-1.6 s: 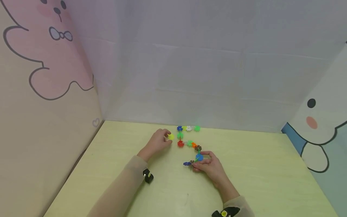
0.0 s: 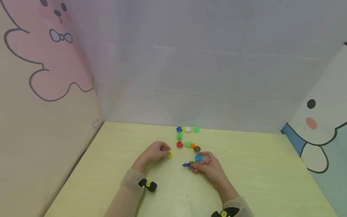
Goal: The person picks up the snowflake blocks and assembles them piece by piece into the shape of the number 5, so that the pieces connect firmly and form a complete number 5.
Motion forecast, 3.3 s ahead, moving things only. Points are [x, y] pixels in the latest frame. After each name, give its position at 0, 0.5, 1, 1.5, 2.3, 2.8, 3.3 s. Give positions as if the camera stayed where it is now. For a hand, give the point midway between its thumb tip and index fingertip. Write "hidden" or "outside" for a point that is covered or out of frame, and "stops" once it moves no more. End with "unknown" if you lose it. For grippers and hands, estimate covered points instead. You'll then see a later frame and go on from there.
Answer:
yellow snowflake block: [171, 154] [174, 162] [178, 165] stops
left hand: [169, 153] [172, 161] [175, 166] [177, 167] stops

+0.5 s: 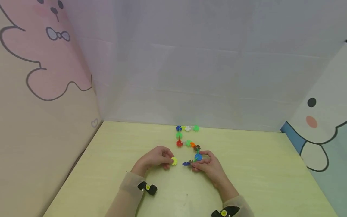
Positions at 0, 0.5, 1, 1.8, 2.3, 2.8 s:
yellow snowflake block: [174, 161] [178, 164] stops
left hand: [172, 161] [175, 165] [177, 166] stops

